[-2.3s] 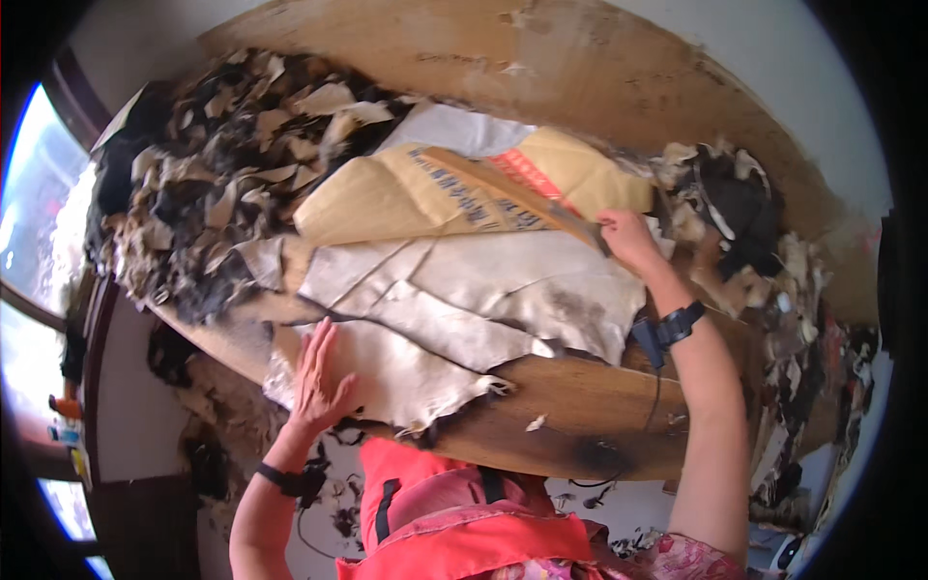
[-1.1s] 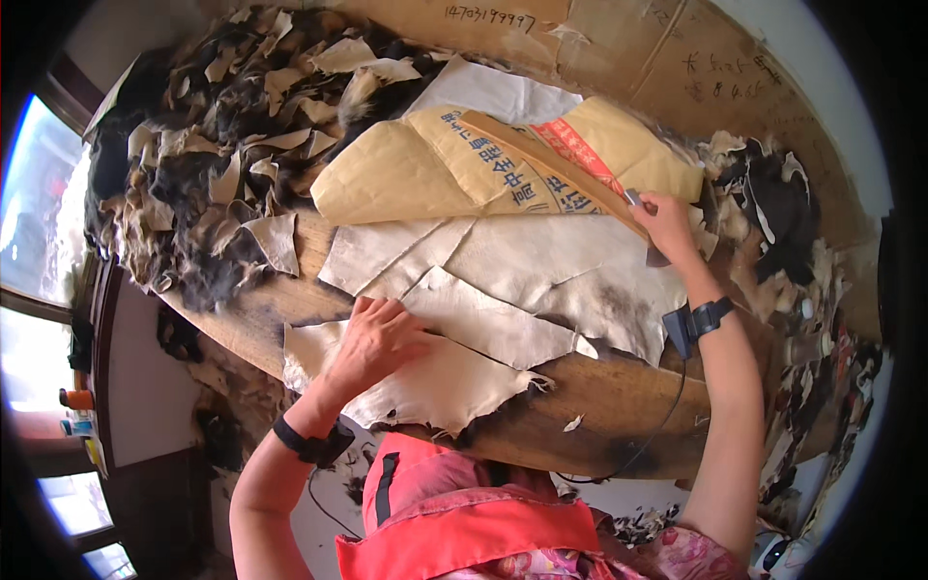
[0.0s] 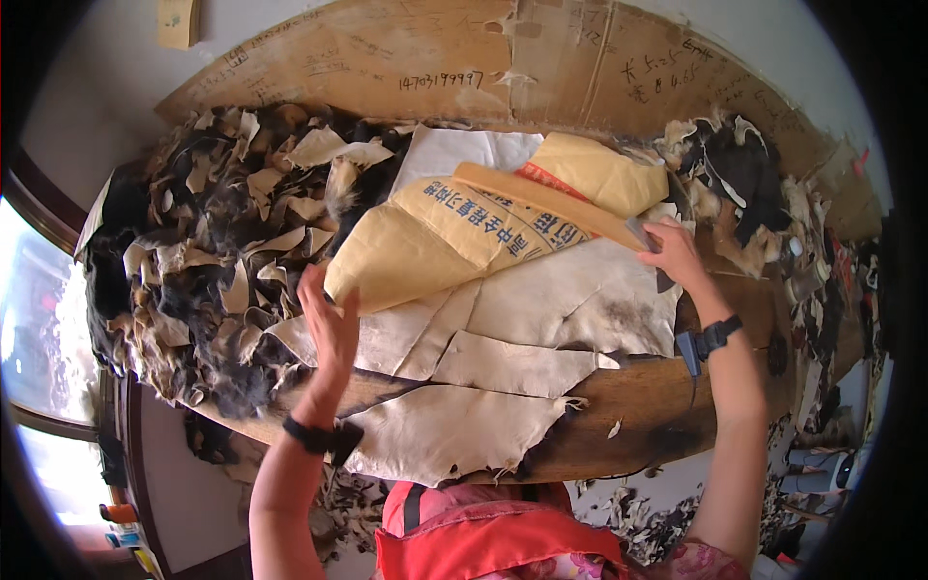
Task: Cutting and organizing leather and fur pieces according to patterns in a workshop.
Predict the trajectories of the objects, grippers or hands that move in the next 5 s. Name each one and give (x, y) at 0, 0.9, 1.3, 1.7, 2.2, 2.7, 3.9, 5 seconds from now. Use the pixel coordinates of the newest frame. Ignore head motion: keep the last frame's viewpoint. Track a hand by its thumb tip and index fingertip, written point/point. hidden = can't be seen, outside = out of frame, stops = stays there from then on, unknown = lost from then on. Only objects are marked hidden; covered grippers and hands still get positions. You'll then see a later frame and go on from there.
brown and white printed paper pattern: (486, 220) (511, 288) (501, 277) (488, 204) stops
long wooden ruler: (558, 203) (714, 284) (723, 269) (704, 273) (711, 282) stops
flared metal leather knife: (650, 252) (722, 351) (730, 344) (715, 338) (719, 346) stops
wide ragged cream hide piece: (452, 431) (452, 431) (452, 431) (452, 431) (454, 425) (448, 423) (431, 417) (444, 421)
small pale leather scrap: (615, 429) (615, 429) (615, 429) (615, 429) (615, 429) (615, 429) (745, 436) hidden
left hand: (350, 295)/(321, 271) (350, 400)/(372, 388) (339, 293)/(342, 294) (312, 274)/(290, 252) (521, 410)/(529, 380) (513, 410)/(523, 384) (487, 388)/(496, 380) (515, 394)/(518, 385)
right hand: (640, 258)/(643, 226) (715, 339)/(724, 337) (723, 329)/(733, 330) (703, 327)/(713, 327) (544, 406)/(549, 388) (531, 408)/(540, 388) (747, 446)/(761, 437) (542, 384)/(540, 373)

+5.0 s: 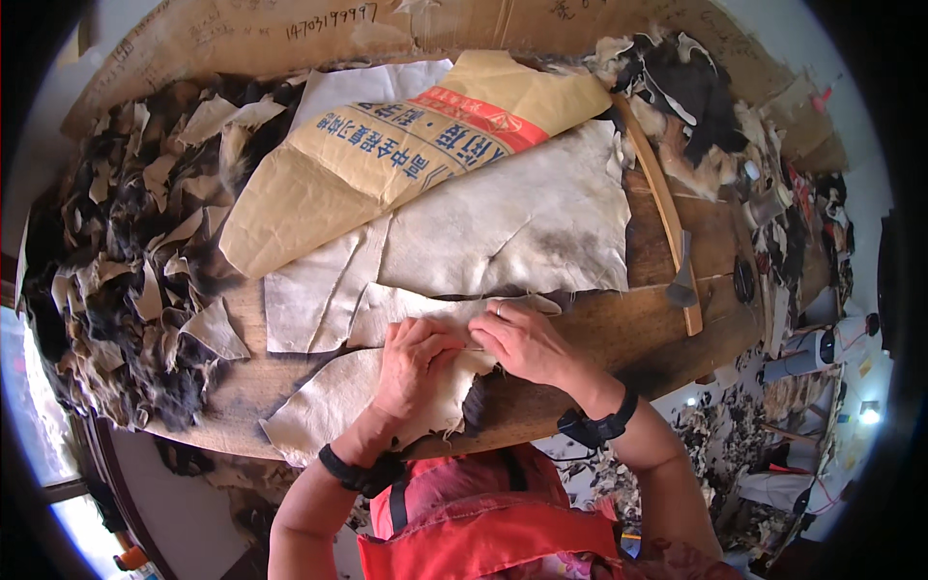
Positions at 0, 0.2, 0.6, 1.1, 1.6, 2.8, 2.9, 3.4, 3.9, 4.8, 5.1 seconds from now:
needle with white thread: hidden hidden hidden (447, 414) (553, 382) (452, 377) (449, 368) (444, 362) (490, 448) hidden hidden
left hand: (454, 354)/(456, 343) (453, 355)/(454, 345) (452, 354)/(452, 340) (458, 355)/(459, 343) (458, 355)/(460, 345) (453, 355)/(452, 348) (452, 359)/(453, 353) (448, 367)/(447, 349) (451, 345)/(453, 340) (369, 366)/(365, 343) (371, 362)/(370, 341)
right hand: (483, 340)/(479, 327) (474, 353)/(472, 319) (472, 361)/(468, 353) (454, 422)/(443, 413) (598, 398)/(605, 380) (476, 393)/(473, 390) (474, 373)/(475, 369) (469, 374)/(472, 372) (511, 477)/(510, 474) (408, 355)/(404, 335) (413, 358)/(407, 337)

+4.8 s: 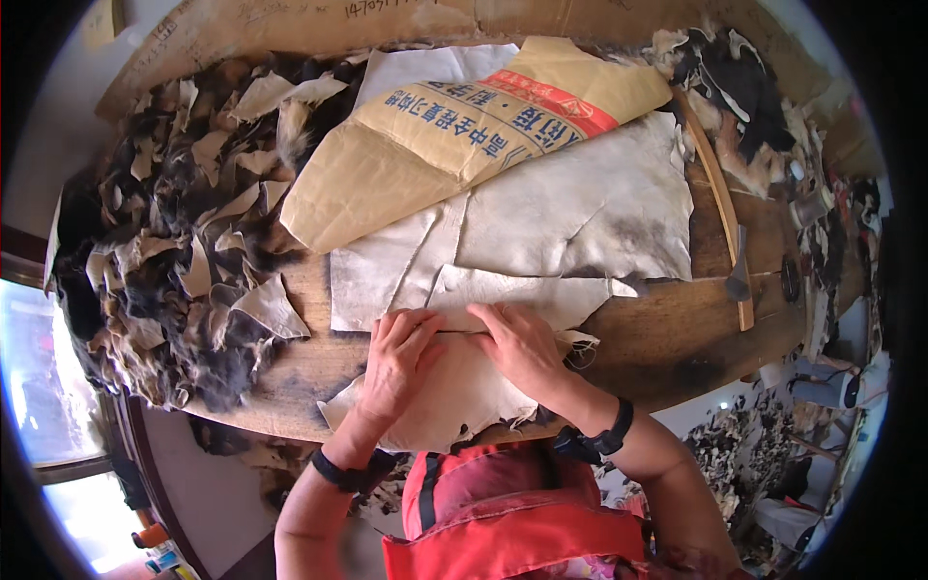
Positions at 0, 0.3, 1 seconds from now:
right hand: (477, 336)/(476, 315) (482, 340)/(478, 317) (476, 314)/(471, 308)

